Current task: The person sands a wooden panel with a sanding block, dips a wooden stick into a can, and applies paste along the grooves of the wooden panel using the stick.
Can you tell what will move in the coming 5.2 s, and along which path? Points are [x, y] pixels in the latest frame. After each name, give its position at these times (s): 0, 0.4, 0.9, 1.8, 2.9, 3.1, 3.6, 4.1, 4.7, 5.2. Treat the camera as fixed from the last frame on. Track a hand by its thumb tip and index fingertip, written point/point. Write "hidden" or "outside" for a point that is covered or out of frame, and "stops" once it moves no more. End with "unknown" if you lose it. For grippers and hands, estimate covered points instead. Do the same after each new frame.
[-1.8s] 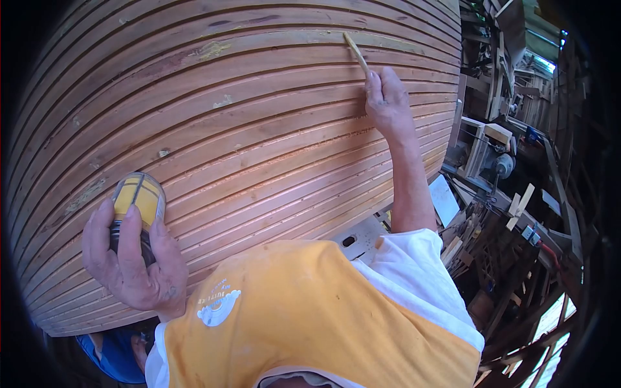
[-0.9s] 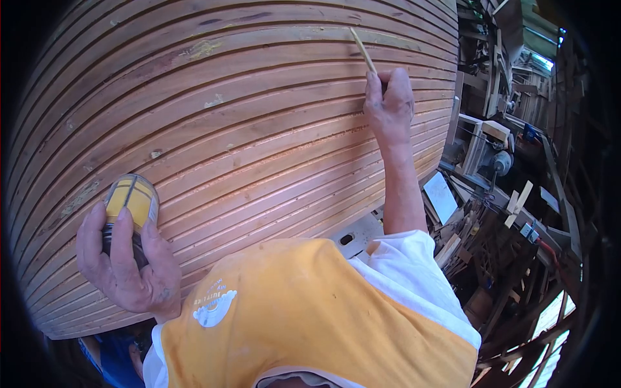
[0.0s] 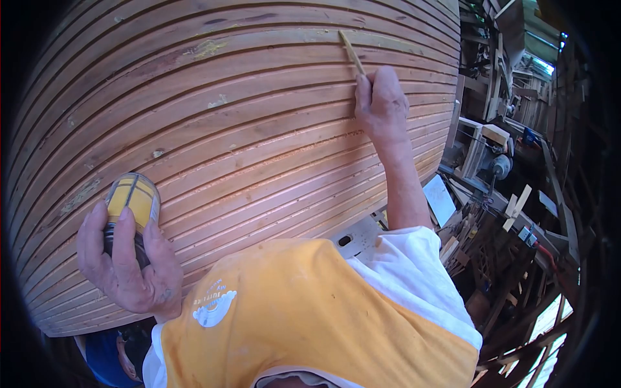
small metal can with yellow label: [132, 207] [132, 205] [132, 203] [133, 203] [128, 247] [128, 247] [182, 259] [133, 262] hidden hidden
thin wooden stick: [352, 53] [389, 45] [360, 31] [388, 36] [337, 127] [295, 202] [284, 211] [277, 217] [375, 96] [406, 59]
dark round metal can lid: [125, 244] [124, 243] [124, 243] [125, 243] [101, 307] [107, 324] [124, 318] [140, 312] hidden hidden
left hand: [141, 225]/[125, 209] [141, 224]/[123, 208] [141, 224]/[122, 208] [140, 224]/[122, 208] [107, 293]/[78, 289] [129, 309]/[64, 304] [192, 264]/[158, 323] [165, 277]/[97, 308] [154, 184]/[117, 181] [151, 203]/[117, 205]
right hand: [364, 80]/[372, 82] [410, 60]/[414, 58] [387, 37]/[400, 38] [405, 41]/[418, 43] [356, 157]/[355, 151] [335, 237]/[344, 232] [202, 260]/[195, 255] [320, 237]/[314, 224] [416, 84]/[418, 76] [419, 77]/[414, 89]

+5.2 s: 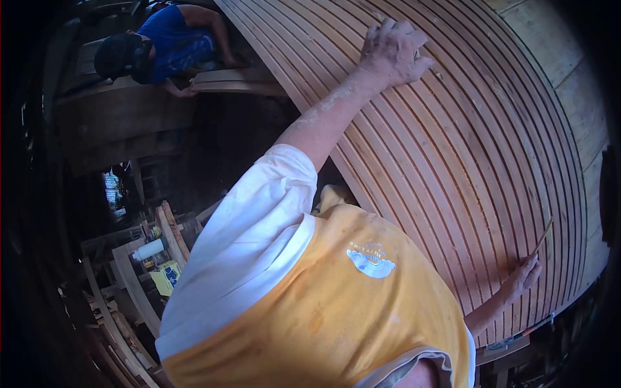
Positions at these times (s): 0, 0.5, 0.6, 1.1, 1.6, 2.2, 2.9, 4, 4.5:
thin wooden stick: [542, 238] [540, 253] [541, 254] [543, 242] [540, 242] [539, 226] [543, 231] [540, 226] [543, 240]
left hand: [428, 63]/[421, 44] [415, 48]/[417, 32] [417, 47]/[417, 31] [414, 48]/[416, 33] [415, 48]/[416, 33] [416, 50]/[416, 34] stops
right hand: [536, 256]/[524, 264] [526, 271]/[525, 273] [532, 269]/[524, 274] [536, 259]/[532, 267] [531, 258]/[529, 267] [531, 246]/[528, 254] [536, 248]/[530, 255] [532, 244]/[526, 253] [533, 251]/[526, 259]

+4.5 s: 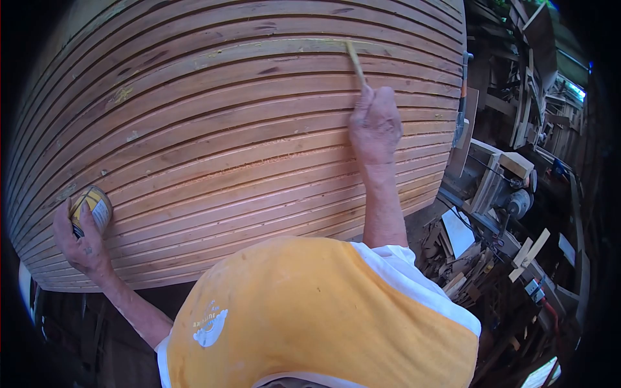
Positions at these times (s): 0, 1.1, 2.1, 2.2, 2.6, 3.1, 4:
thin wooden stick: [356, 64] [346, 66] [400, 51] [402, 53] [368, 42] [330, 37] [347, 61]
right hand: [362, 88]/[368, 101] [356, 95]/[368, 102] [418, 63]/[431, 72] [422, 61]/[434, 69] [392, 44]/[409, 50] [355, 38]/[376, 40] [361, 83]/[373, 88]

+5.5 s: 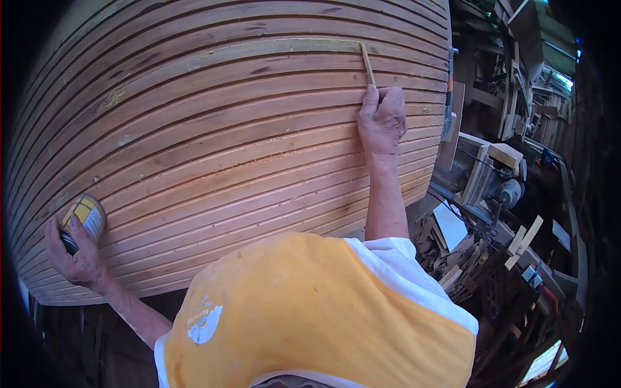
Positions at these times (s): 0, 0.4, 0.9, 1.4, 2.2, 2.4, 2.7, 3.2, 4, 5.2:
small metal can with yellow label: [84, 219] [112, 221] [169, 239] [225, 274] [182, 212] [182, 210] [179, 208] [180, 210] [184, 209] [187, 205]
thin wooden stick: [368, 64] [379, 65] [265, 224] [379, 163] [435, 131] [427, 125] [424, 123] [429, 129] [417, 106] [465, 113]
dark round metal can lid: [70, 242] [100, 244] [157, 275] [157, 253] [159, 221] [159, 222] [155, 220] [156, 222] [161, 222] hidden
left hand: [69, 219]/[55, 216] [106, 219]/[85, 215] [182, 248]/[120, 232] [224, 250]/[225, 270] [174, 197]/[138, 186] [173, 194]/[142, 183] [170, 194]/[139, 185] [171, 195]/[141, 185] [172, 198]/[146, 186] [182, 205]/[157, 185]
right hand: [364, 87]/[372, 96] [378, 88]/[387, 95] [307, 229]/[313, 225] [226, 246]/[218, 237] [435, 146]/[432, 149] [429, 141]/[429, 144] [427, 140]/[430, 144] [427, 145]/[429, 149] [425, 123]/[426, 128] [456, 129]/[454, 128]

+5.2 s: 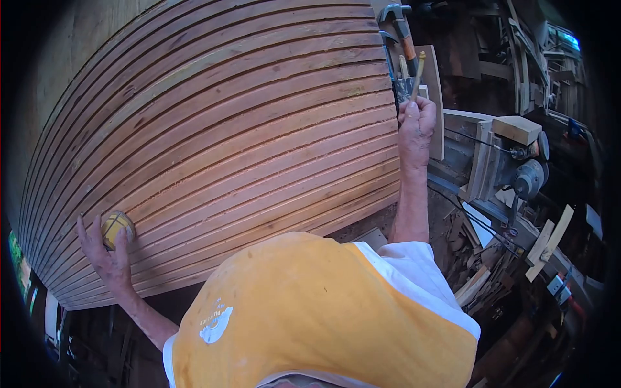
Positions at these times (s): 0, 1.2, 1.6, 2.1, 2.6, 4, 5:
thin wooden stick: [418, 78] [217, 67] [219, 68] [230, 65] [233, 61] [188, 80] [196, 77]
right hand: [409, 104]/[408, 103] [238, 82]/[246, 80] [240, 83]/[246, 80] [252, 81]/[260, 80] [254, 77]/[265, 78] [209, 94]/[218, 95] [214, 94]/[226, 95]

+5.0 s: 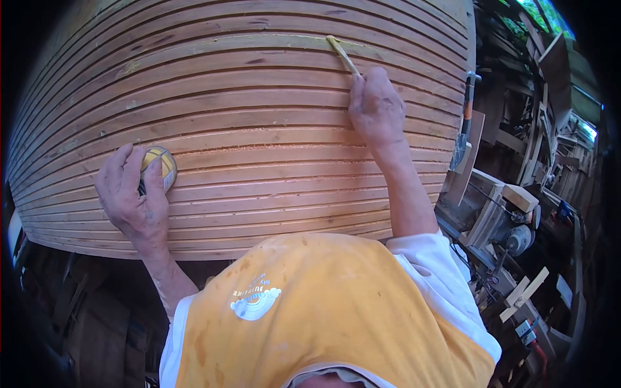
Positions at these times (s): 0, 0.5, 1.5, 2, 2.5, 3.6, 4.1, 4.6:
small metal can with yellow label: [157, 170] [154, 175] [148, 167] [150, 164] [151, 161] [151, 162] [150, 162] [160, 191]
thin wooden stick: [344, 57] [320, 65] [342, 63] [393, 58] [375, 49] [378, 62] [364, 65] hidden
left hand: [153, 163]/[141, 149] [158, 169]/[146, 159] [160, 172]/[151, 162] [161, 170]/[151, 160] [160, 169]/[150, 157] [162, 170]/[150, 157] [160, 169]/[149, 157] [174, 193]/[156, 167]
right hand: [355, 82]/[365, 90] [339, 84]/[349, 92] [346, 85]/[352, 95] [409, 71]/[421, 82] [392, 49]/[411, 62] [384, 81]/[391, 90] [372, 88]/[381, 94] [337, 120]/[340, 125]

